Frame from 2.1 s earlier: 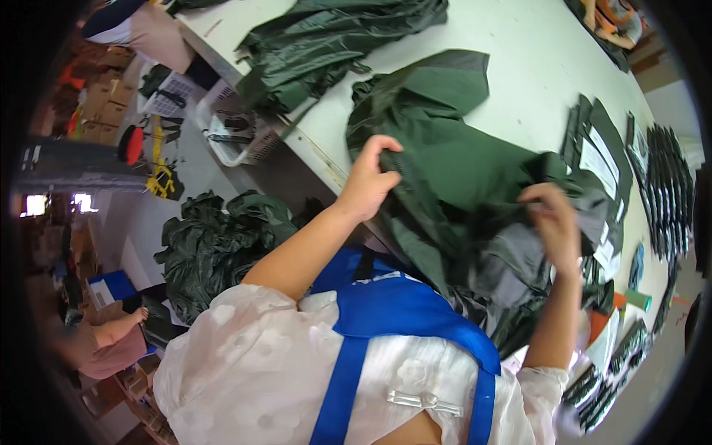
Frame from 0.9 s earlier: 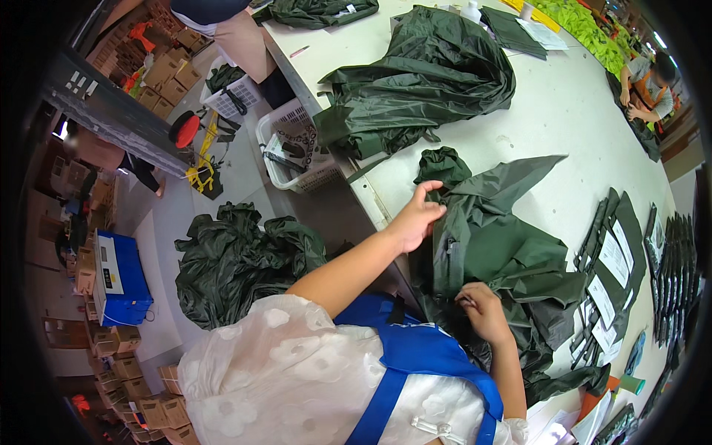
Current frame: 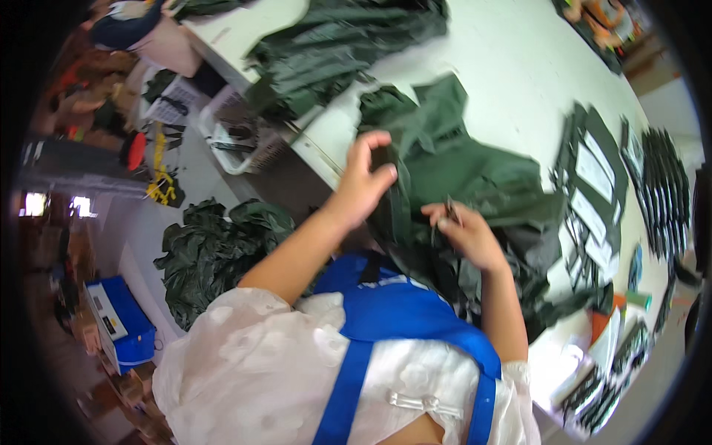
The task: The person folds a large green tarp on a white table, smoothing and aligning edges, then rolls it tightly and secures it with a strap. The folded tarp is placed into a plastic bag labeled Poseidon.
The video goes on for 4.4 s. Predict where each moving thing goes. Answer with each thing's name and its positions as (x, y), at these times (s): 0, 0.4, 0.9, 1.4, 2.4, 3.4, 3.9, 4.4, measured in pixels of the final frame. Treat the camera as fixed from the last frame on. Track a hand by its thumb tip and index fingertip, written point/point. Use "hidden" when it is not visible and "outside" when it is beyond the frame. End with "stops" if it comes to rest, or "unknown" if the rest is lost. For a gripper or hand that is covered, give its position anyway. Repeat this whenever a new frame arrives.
large dark green tarp-like raincoat: (467, 195) (462, 192) (464, 198) (463, 181) (470, 187) (501, 220) (499, 207) (583, 246)
small metal thread snips: (451, 212) (424, 223) (440, 226) (467, 241) hidden hidden hidden hidden
left hand: (389, 170)/(386, 149) (409, 219)/(409, 201) (428, 213)/(433, 208) (452, 225)/(451, 219) (477, 254)/(481, 248) (472, 77)/(467, 86) (464, 23)/(472, 35) outside
right hand: (441, 224)/(435, 224) (417, 230)/(411, 229) (433, 240)/(428, 238) (461, 248)/(455, 242) (503, 220)/(517, 222) (640, 317)/(635, 327) (541, 316)/(559, 329) (640, 379)/(644, 372)

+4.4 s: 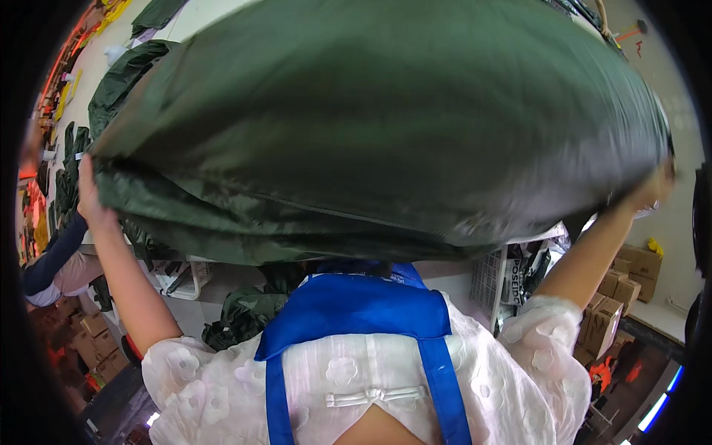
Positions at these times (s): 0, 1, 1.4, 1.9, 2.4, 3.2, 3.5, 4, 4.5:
large dark green tarp-like raincoat: (378, 133) (358, 153) (333, 150) (327, 182) (354, 165) (360, 151) (363, 149) (350, 151) (369, 160)
small metal thread snips: hidden (510, 211) (255, 134) (307, 147) (523, 192) (472, 185) (467, 186) (470, 186) (465, 175)
left hand: (88, 160)/(99, 148) (186, 141)/(195, 142) (191, 129)/(205, 127) (158, 114)/(164, 109) (113, 113)/(117, 107) (382, 180)/(381, 174) (382, 186)/(378, 180) (385, 187)/(378, 178) (365, 175)/(357, 166)
right hand: (660, 157)/(658, 146) (498, 215)/(498, 202) (232, 152)/(255, 163) (297, 164)/(306, 160) (515, 197)/(519, 198) (464, 190)/(467, 184) (460, 191)/(464, 185) (462, 193)/(470, 188) (454, 182)/(466, 180)

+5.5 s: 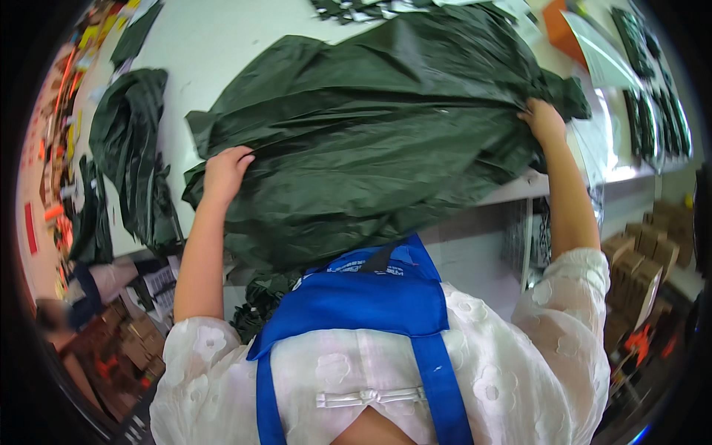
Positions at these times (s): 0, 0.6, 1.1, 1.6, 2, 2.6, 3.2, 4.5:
large dark green tarp-like raincoat: (373, 139) (334, 136) (331, 132) (329, 131) (287, 147) (298, 147) (229, 162) (274, 124)
small metal thread snips: hidden (372, 125) (376, 125) (374, 126) (370, 112) (232, 213) (214, 216) hidden
left hand: (251, 157)/(247, 150) (273, 156)/(271, 151) (282, 154)/(279, 150) (281, 155)/(276, 151) (213, 187)/(209, 187) (224, 129)/(217, 133) (211, 193)/(212, 185) (135, 140)/(134, 129)
right hand: (523, 115)/(528, 108) (367, 134)/(369, 123) (373, 138)/(376, 128) (370, 140)/(376, 127) (366, 116)/(362, 105) (239, 204)/(216, 195) (222, 204)/(198, 202) outside

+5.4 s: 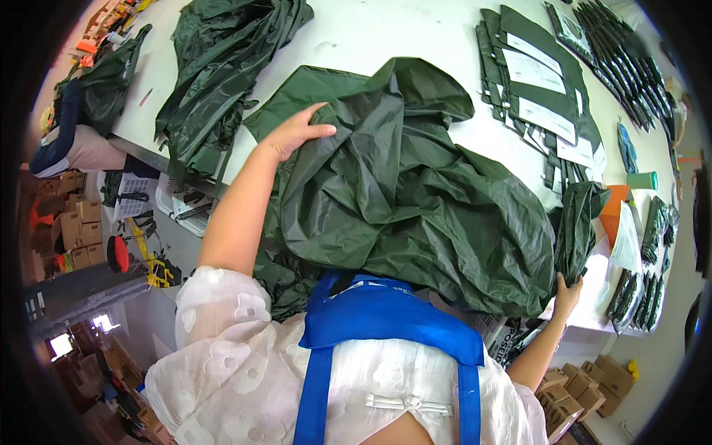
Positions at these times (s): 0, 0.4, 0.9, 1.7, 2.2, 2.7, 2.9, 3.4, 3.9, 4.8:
large dark green tarp-like raincoat: (412, 195) (449, 203) (449, 143) (464, 117) (430, 145) (425, 141) (418, 136) (446, 139) (444, 117) (422, 178)
left hand: (334, 129)/(332, 106) (170, 79)/(182, 79) outside (194, 127)/(200, 127) (223, 184)/(219, 180) (224, 179)/(225, 176) (256, 143)/(253, 135) (336, 11)/(317, 15) (319, 12)/(321, 16) (250, 170)/(255, 168)
right hand: (562, 275)/(578, 274) (638, 316)/(635, 308) unknown

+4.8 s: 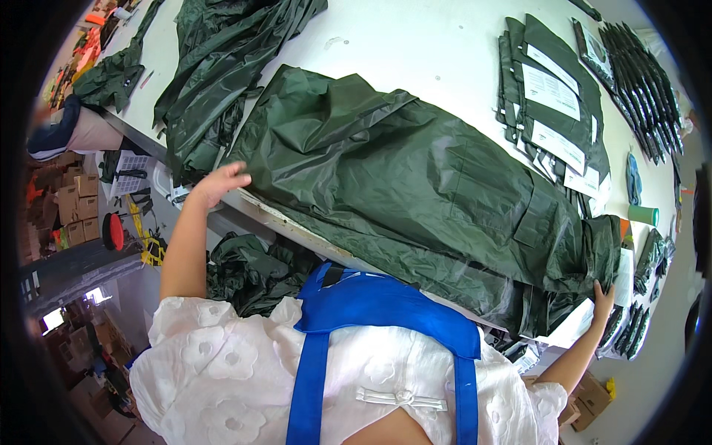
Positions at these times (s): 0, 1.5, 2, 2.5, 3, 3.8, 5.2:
large dark green tarp-like raincoat: (423, 195) (421, 141) (441, 168) (468, 189) (464, 219) (493, 211) (496, 220)
small metal thread snips: hidden (469, 189) (500, 235) (534, 299) (505, 341) (561, 310) (567, 306)
right hand: (599, 282)/(608, 280) (473, 198)/(473, 174) (519, 226)/(530, 228) (519, 289)/(523, 280) (486, 315)/(493, 320) (548, 308)/(557, 294) (564, 308)/(569, 298)

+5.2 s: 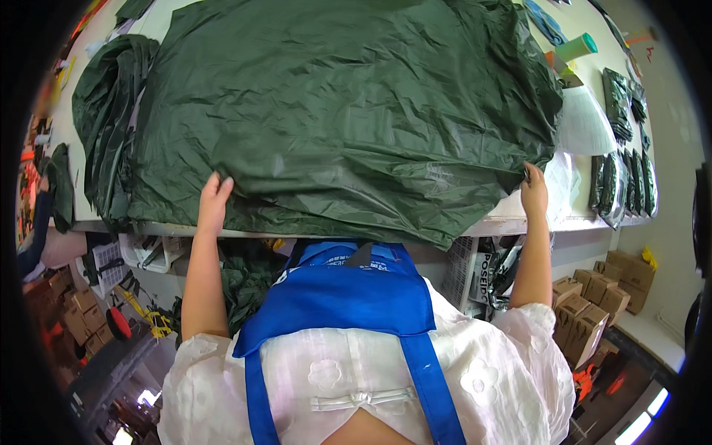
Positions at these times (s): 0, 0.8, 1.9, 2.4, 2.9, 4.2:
large dark green tarp-like raincoat: (350, 117) (312, 132) (303, 130) (295, 136) (294, 132) (326, 93)
small metal thread snips: (525, 176) (527, 197) (527, 197) (527, 197) (527, 197) hidden
left hand: (226, 178)/(228, 167) (216, 189)/(221, 184) (239, 171)/(232, 155) (182, 217)/(162, 215) (184, 218)/(171, 226) (284, 122)/(280, 97)
right hand: (528, 181)/(526, 167) (499, 174)/(515, 155) (399, 175)/(415, 147) (451, 240)/(440, 224) (460, 238)/(447, 230) (487, 104)/(497, 96)

